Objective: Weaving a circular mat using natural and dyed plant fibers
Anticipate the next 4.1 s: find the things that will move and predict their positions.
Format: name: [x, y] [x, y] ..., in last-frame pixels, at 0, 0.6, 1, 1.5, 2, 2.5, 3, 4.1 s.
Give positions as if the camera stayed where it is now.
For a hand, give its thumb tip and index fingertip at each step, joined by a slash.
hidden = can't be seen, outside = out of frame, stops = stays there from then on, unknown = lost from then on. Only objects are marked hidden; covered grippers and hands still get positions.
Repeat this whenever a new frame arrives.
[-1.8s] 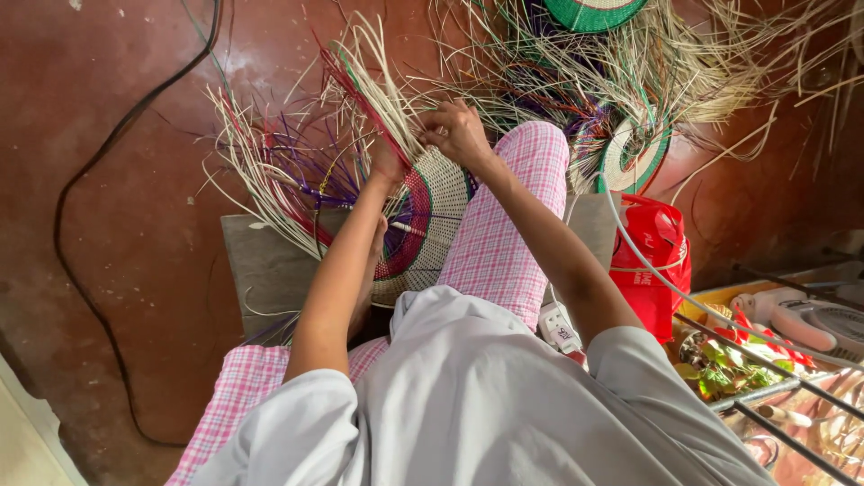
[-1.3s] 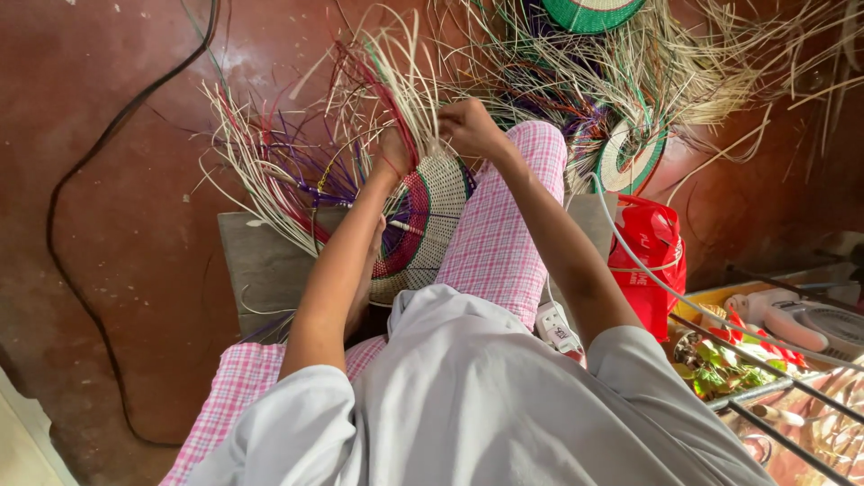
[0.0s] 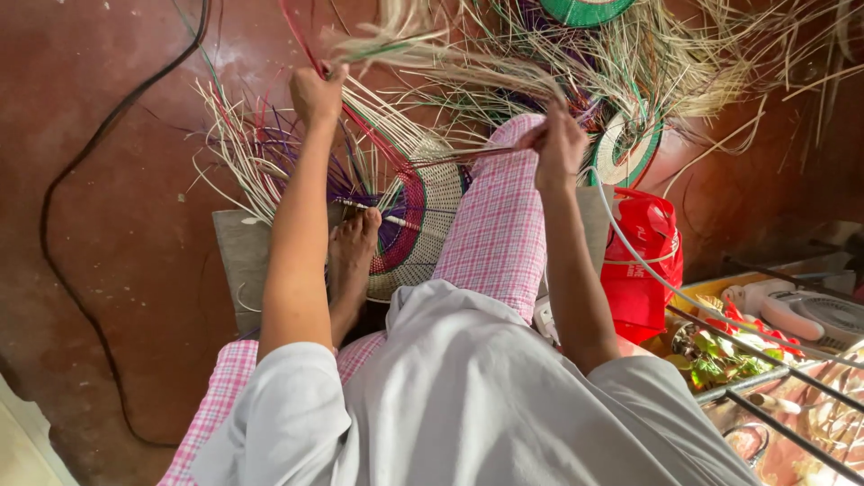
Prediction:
left hand: [342, 69]/[336, 76] [268, 23]/[239, 35] [411, 142]/[429, 127] [425, 136]/[427, 122] [419, 137]/[413, 133] [434, 132]/[431, 120] [417, 140]/[410, 139] [426, 124]/[424, 120]
right hand: [547, 108]/[536, 124] [582, 207]/[633, 181] [490, 123]/[479, 112] [436, 112]/[430, 117] [426, 69]/[430, 73] [439, 90]/[457, 76] [420, 154]/[420, 141] [438, 89]/[441, 101]

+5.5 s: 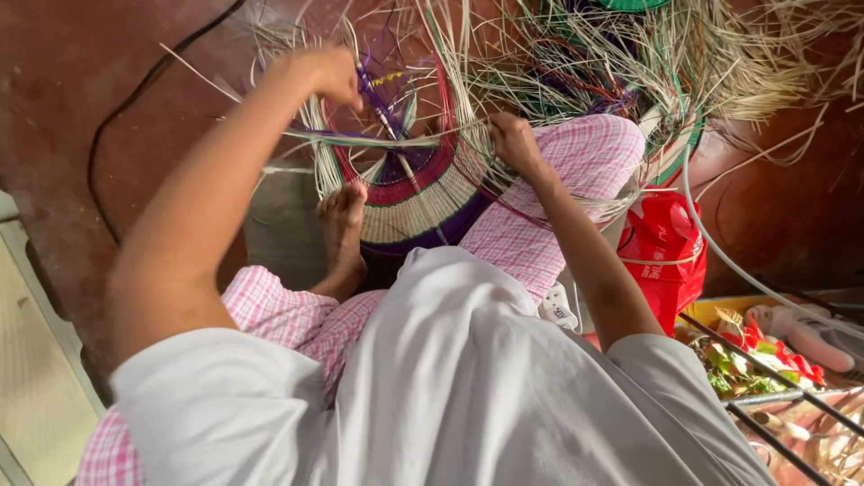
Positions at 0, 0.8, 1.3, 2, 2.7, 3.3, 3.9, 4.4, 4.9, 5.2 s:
partly woven cream, red and purple fiber mat: [405, 165] [403, 172] [399, 177] [393, 174] [400, 173] [398, 172] [398, 171] [398, 169] [396, 167] [398, 149]
left hand: [365, 108]/[349, 96] [326, 132]/[326, 122] [351, 119]/[370, 100] [325, 155]/[321, 145] [322, 153]/[322, 139] [330, 138]/[343, 112] [336, 135]/[341, 111] [345, 125]/[346, 111] [341, 127]/[342, 110] [337, 84]/[333, 54]
right hand: [497, 121]/[487, 123] [486, 123]/[480, 121] [407, 130]/[414, 142] [379, 99]/[360, 95] [401, 87]/[378, 91] [359, 102]/[362, 99] [361, 97]/[362, 102] [368, 97]/[364, 101] [395, 82]/[384, 80] [421, 47]/[407, 48]

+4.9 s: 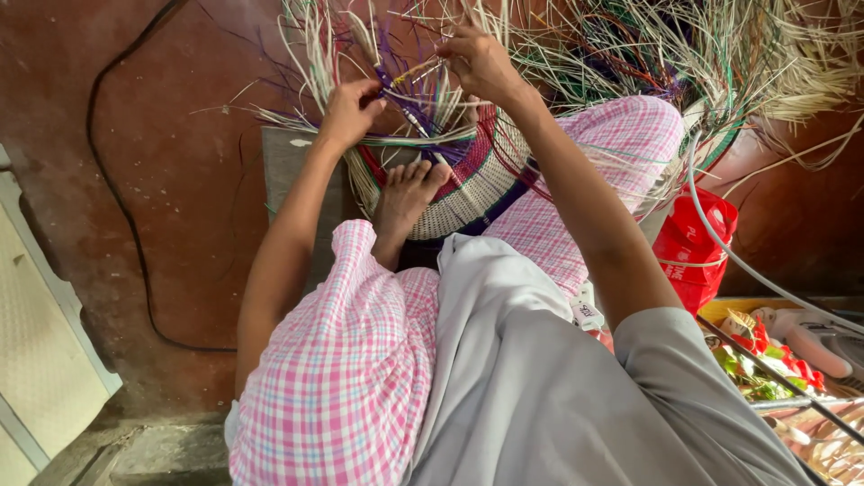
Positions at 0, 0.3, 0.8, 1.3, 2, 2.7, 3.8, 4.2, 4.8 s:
partly woven cream, red and purple fiber mat: [439, 151] [447, 134] [474, 138] [444, 158] [454, 157] [461, 154] stops
left hand: [383, 103]/[384, 84] [388, 56]/[388, 21] [396, 79]/[400, 52] [356, 145]/[356, 127] [455, 127]/[448, 128] [437, 144]/[426, 150] [484, 131]/[477, 124] [493, 124]/[484, 127] [505, 124]/[492, 118]
right hand: [448, 57]/[436, 54] [485, 20]/[470, 20] [528, 35]/[519, 27] [522, 58]/[514, 52] [539, 102]/[531, 94] [513, 152]/[507, 103] [485, 103]/[501, 96] [489, 128]/[507, 127] [489, 101]/[501, 94]

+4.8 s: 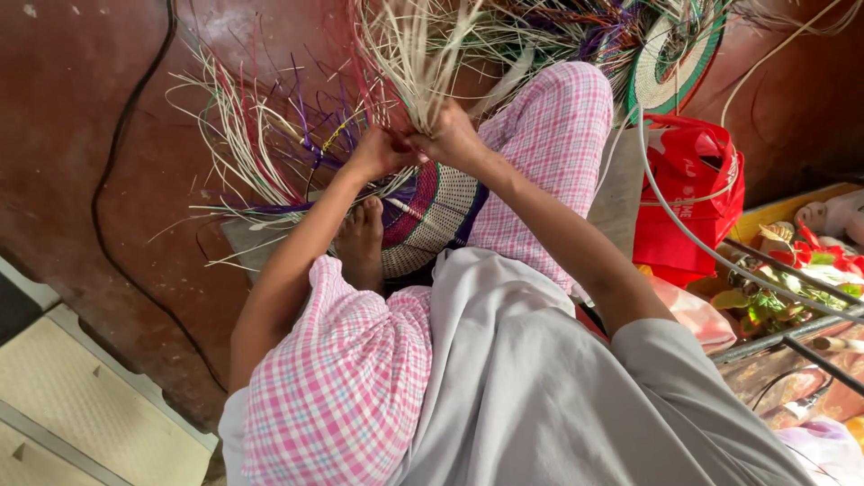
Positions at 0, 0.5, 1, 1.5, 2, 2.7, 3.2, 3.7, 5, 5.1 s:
left hand: [429, 159]/[418, 153] [426, 155]/[419, 142] [428, 156]/[425, 135] [430, 152]/[425, 136] [440, 153]/[433, 139] [440, 144]/[436, 120] [444, 136]/[440, 117] [448, 129]/[440, 108] [441, 130]/[440, 112] [441, 132]/[440, 114]
right hand: [410, 139]/[418, 128] [410, 136]/[416, 130] [424, 136]/[437, 136] [421, 130]/[431, 126] [423, 128]/[437, 125] [430, 132]/[441, 130] [427, 129]/[440, 124] [421, 120]/[433, 112] [446, 137]/[452, 137] [450, 132]/[452, 127]

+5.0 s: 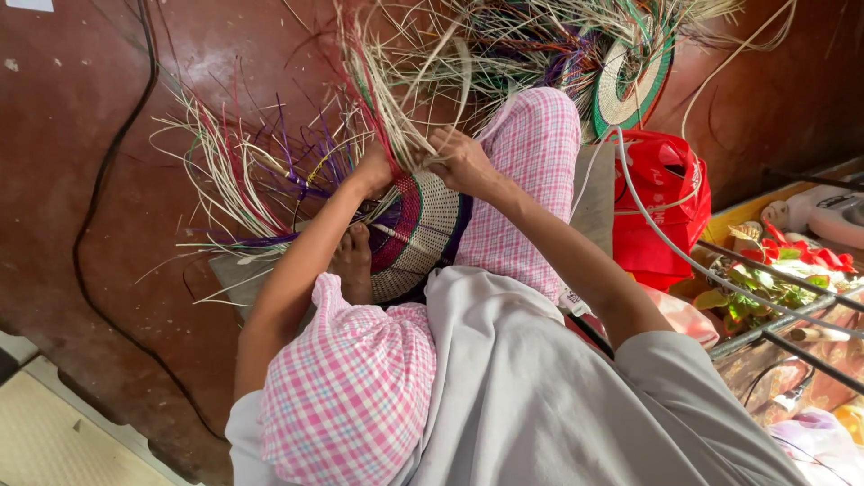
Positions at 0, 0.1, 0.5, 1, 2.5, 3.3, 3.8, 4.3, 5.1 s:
left hand: [418, 155]/[417, 139] [418, 157]/[417, 140] [425, 155]/[424, 141] [425, 146]/[422, 139] [429, 158]/[423, 157] [419, 157]/[418, 162] [412, 151]/[406, 157] [373, 95]/[367, 123] [285, 28]/[260, 40]
right hand: [424, 161]/[430, 161] [427, 157]/[429, 152] [420, 160]/[431, 158] [419, 144]/[428, 138] [433, 164]/[441, 152] [430, 164]/[436, 158] [427, 148]/[432, 134] [429, 150]/[429, 145] [598, 290]/[615, 278]

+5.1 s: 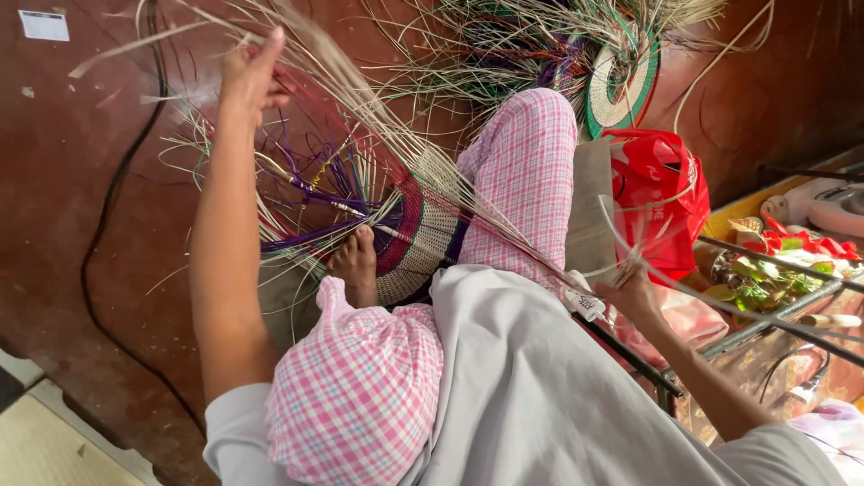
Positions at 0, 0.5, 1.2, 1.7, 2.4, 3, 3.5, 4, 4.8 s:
left hand: [282, 32]/[258, 47] [405, 148]/[407, 147] [345, 86]/[344, 93] [420, 141]/[410, 160] [407, 146]/[421, 135] [408, 142]/[402, 142] [424, 128]/[418, 131] [418, 132]/[411, 130] [419, 124]/[411, 122]
right hand: [596, 280]/[613, 267] [568, 259]/[579, 247] [435, 149]/[426, 148] [432, 152]/[428, 151] [429, 139]/[427, 136] [419, 132]/[421, 128] [443, 144]/[423, 132] [413, 165]/[418, 138] [416, 159]/[420, 149]

